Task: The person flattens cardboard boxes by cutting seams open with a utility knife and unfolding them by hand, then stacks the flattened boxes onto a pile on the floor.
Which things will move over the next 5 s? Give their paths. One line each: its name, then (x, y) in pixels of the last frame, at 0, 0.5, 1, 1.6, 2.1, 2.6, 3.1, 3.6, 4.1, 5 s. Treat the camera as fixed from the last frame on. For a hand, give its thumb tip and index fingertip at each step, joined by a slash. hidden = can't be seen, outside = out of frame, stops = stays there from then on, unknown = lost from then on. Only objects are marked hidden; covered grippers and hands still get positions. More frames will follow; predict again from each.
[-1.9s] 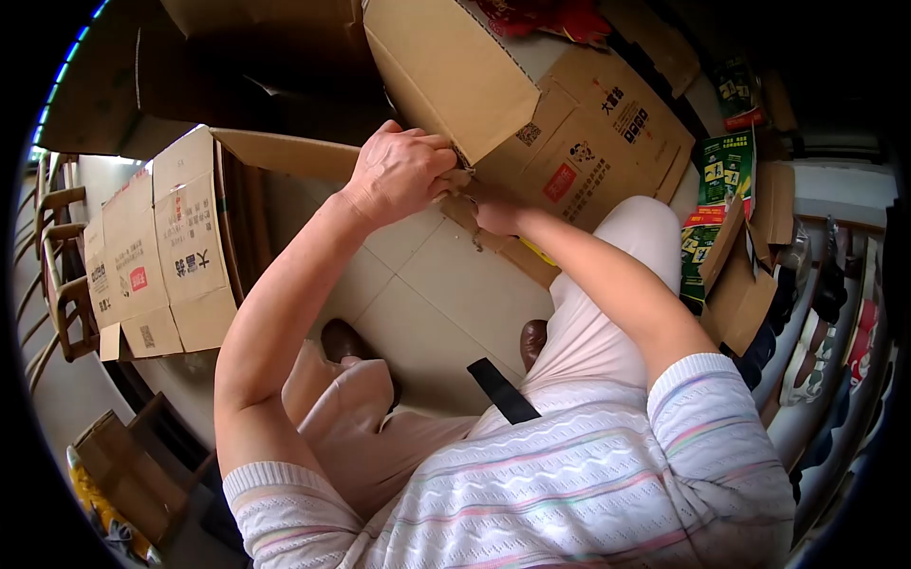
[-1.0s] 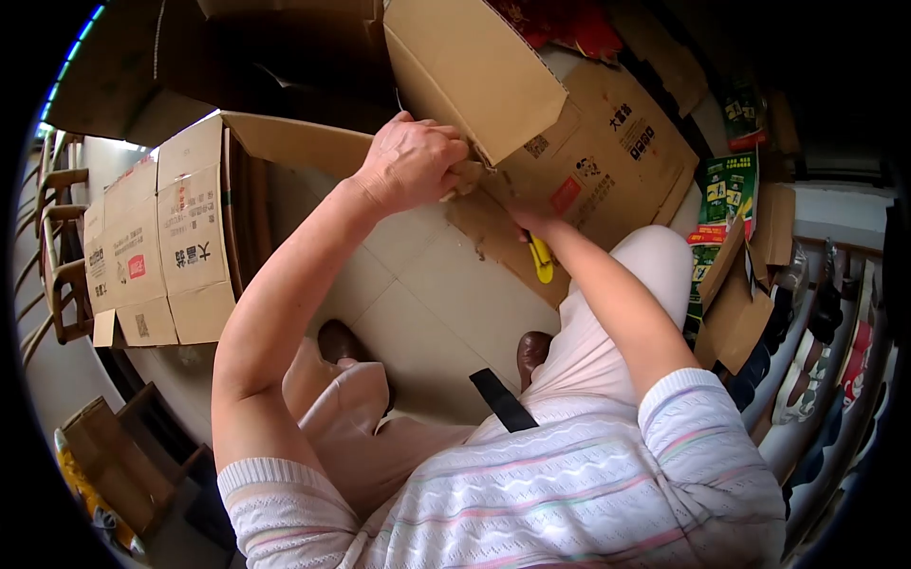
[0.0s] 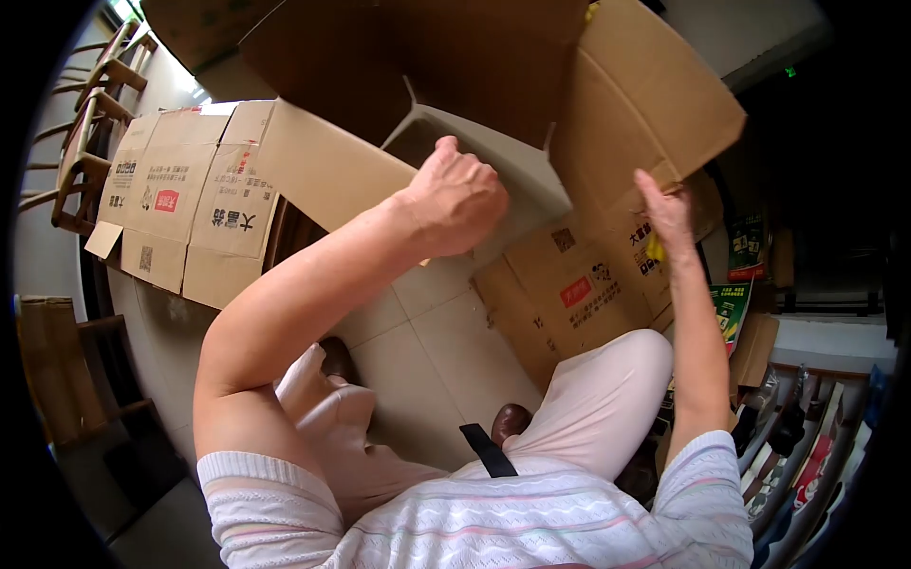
yellow utility knife: (656, 243) (800, 298) (817, 318) (682, 259) (558, 286) (532, 283) (551, 250) (640, 238) (633, 242) (575, 235)
cardboard box with black Mengniu logo: (470, 85) (545, 177) (540, 190) (536, 268) (541, 269) (540, 267) (521, 257) (542, 250) (476, 186) hidden
left hand: (451, 222)/(454, 219) (320, 103)/(334, 103) (234, 40)/(219, 41) (496, 181)/(511, 172) (447, 177)/(444, 156) (392, 229)/(388, 248) (445, 237)/(446, 234) (496, 251)/(505, 242) (447, 75)/(436, 75) (122, 72)/(125, 69)
right hand: (639, 173)/(638, 172) (788, 238)/(787, 226) (806, 266)/(803, 252) (654, 236)/(659, 223) (549, 293)/(551, 269) (526, 291)/(517, 266) (532, 245)/(536, 200) (636, 182)/(651, 172) (625, 204)/(638, 188) (563, 210)/(567, 194)

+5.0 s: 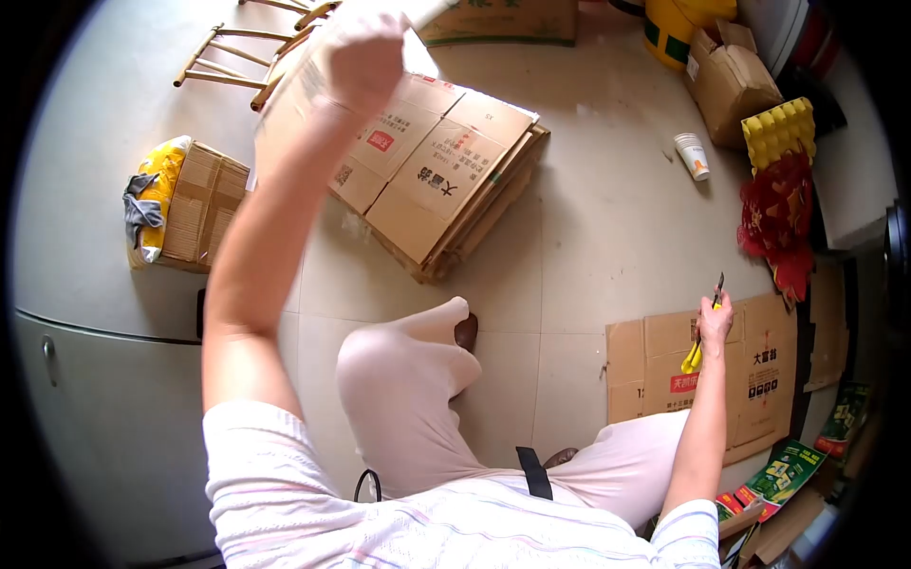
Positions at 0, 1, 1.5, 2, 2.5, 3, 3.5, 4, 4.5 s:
yellow utility knife: (706, 327) (711, 336) (708, 334) (745, 384) (747, 402) (745, 401) (760, 412) (750, 449) (787, 405)
cardboard box with black Mengniu logo: (306, 85) (404, 150) (408, 155) (406, 143) stops
cardboard box with red logo and tape: (690, 377) (690, 377) (690, 377) (690, 377) (697, 383) (737, 399) (750, 404) (755, 427) (710, 416)
left hand: (385, 36)/(387, 35) (487, 185)/(485, 158) (495, 192)/(488, 163) (636, 303)/(642, 289) (666, 328)/(669, 318) (709, 382)/(714, 377) (712, 411)/(726, 397) (699, 444)/(706, 436) (761, 339)/(774, 349)
right hand: (706, 299)/(715, 287) (707, 306)/(712, 295) (702, 306)/(709, 293) (748, 352)/(760, 341) (751, 370)/(761, 362) (763, 359)/(766, 372) (773, 382)/(778, 385) (761, 417)/(786, 409) (766, 401)/(792, 370)

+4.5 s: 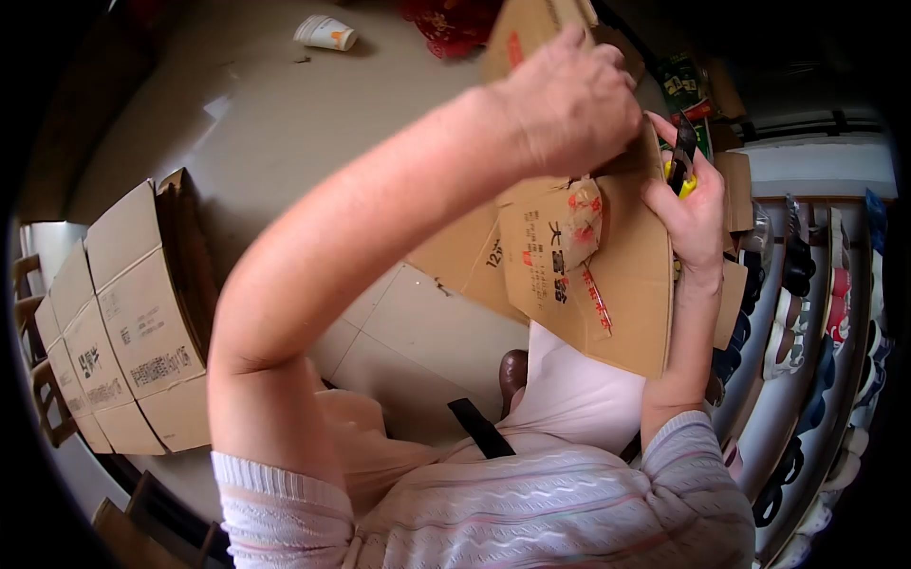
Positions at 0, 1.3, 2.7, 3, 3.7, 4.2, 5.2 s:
yellow utility knife: (682, 164) outside (470, 380) (446, 238) (449, 210) (456, 211) (445, 197)
cardboard box with red logo and tape: (584, 228) (425, 111) (417, 123) (398, 133) (385, 136) (356, 141) (338, 125)
left hand: (578, 127)/(603, 121) (287, 234)/(300, 233) (313, 112)/(343, 106) (328, 112)/(326, 112) (324, 106)/(328, 110) (344, 103)/(349, 101) (338, 74)/(341, 75)
right hand: (652, 182)/(648, 121) outside (452, 359)/(448, 349) (432, 219)/(437, 207) (424, 167)/(428, 163) (424, 162)/(428, 150) (410, 158)/(417, 147)

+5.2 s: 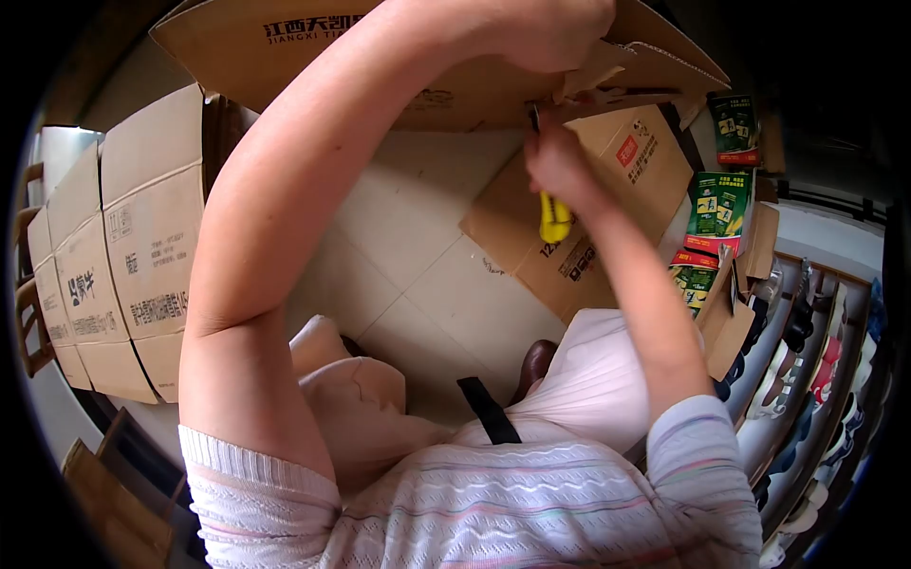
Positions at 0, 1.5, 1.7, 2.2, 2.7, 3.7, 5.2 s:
yellow utility knife: (548, 182) (521, 212) (540, 191) (519, 218) (509, 226) (585, 233) (557, 235)
cardboard box with red logo and tape: (470, 78) (431, 61) (437, 57) (373, 51) (380, 37) (417, 36) (443, 162)
left hand: (562, 39)/(549, 37) (545, 4)/outside (547, 10)/outside (532, 62)/(513, 44) (557, 50)/(550, 53) (598, 4)/outside (269, 33)/outside
right hand: (524, 134)/(530, 124) (509, 190)/(511, 189) (525, 164)/(529, 163) (491, 162)/(494, 137) (491, 191)/(494, 171) (557, 184)/(556, 159) (535, 270)/(505, 211)

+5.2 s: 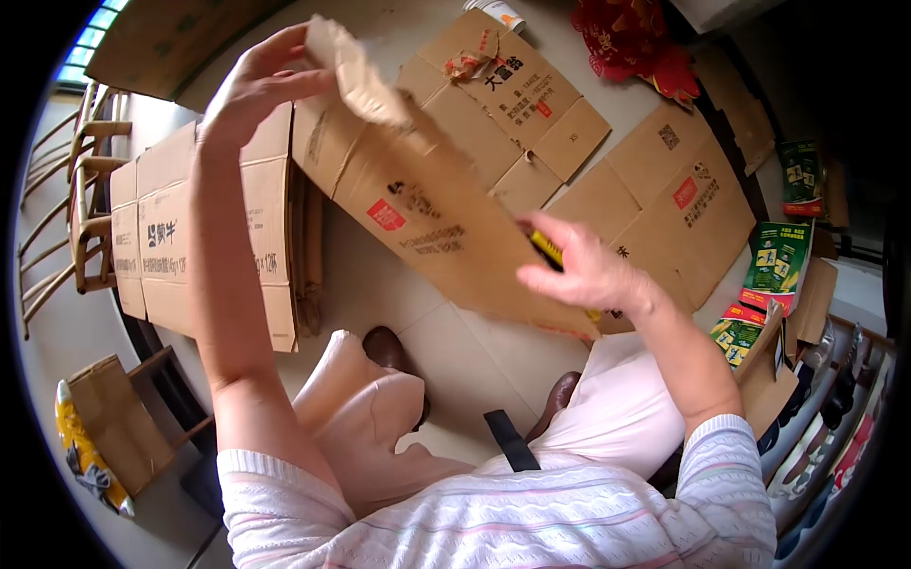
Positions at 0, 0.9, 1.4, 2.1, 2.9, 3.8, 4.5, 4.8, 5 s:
yellow utility knife: (551, 252) (620, 124) (647, 149) (669, 172) (621, 162) (616, 171) stops
cardboard box with red logo and tape: (448, 178) (518, 157) (599, 170) (365, 85) (41, 344) (163, 281) (171, 270) stops
left hand: (325, 74)/(327, 31) (345, 140)/(355, 129) (361, 97)/(377, 81) (163, 82)/(168, 55) unknown
right hand: (523, 279)/(509, 226) (619, 116)/(595, 116) (619, 172)/(616, 157) (664, 146)/(670, 139) (610, 137)/(614, 122) (601, 148)/(602, 135) (608, 155)/(610, 141) stops

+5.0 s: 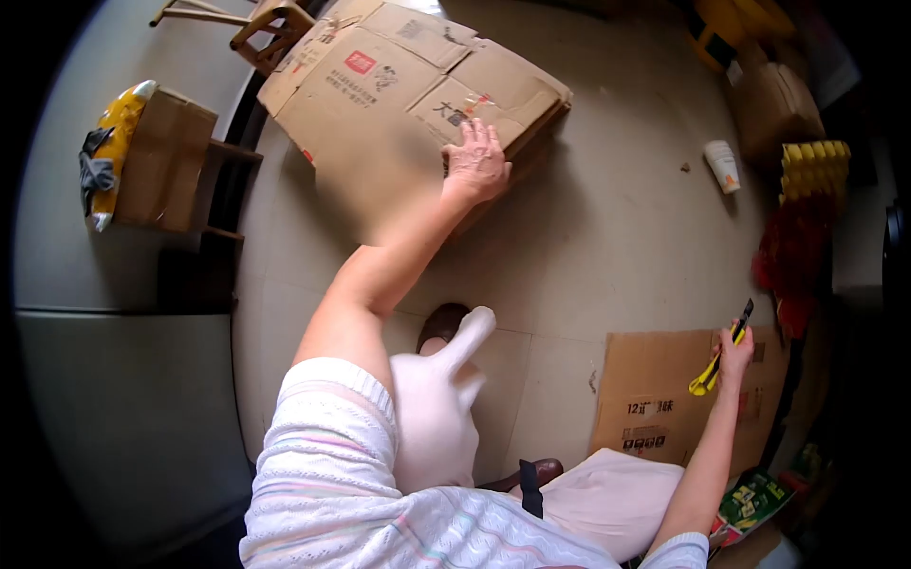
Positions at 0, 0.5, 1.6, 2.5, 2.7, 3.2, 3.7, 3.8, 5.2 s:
yellow utility knife: (723, 350) (701, 350) (740, 444) hidden hidden (807, 410) (810, 409) (816, 410) (657, 427)
cardboard box with red logo and tape: (399, 111) (502, 132) stops
cardboard box with red logo: (680, 395) (680, 395) (672, 420) (693, 434) (679, 334) (684, 182) (679, 228) (671, 233) (701, 248)
left hand: (505, 165)/(487, 128) (606, 298)/(613, 285) (677, 451)/(671, 443) (754, 282)/(759, 277) (787, 155)/(790, 155) (609, 45)/(624, 20) (703, 149)/(735, 131) (699, 155)/(743, 144) (702, 321)/(712, 302)
right hand: (724, 330)/(732, 320) (695, 357)/(708, 338) (745, 423)/(750, 418) unknown

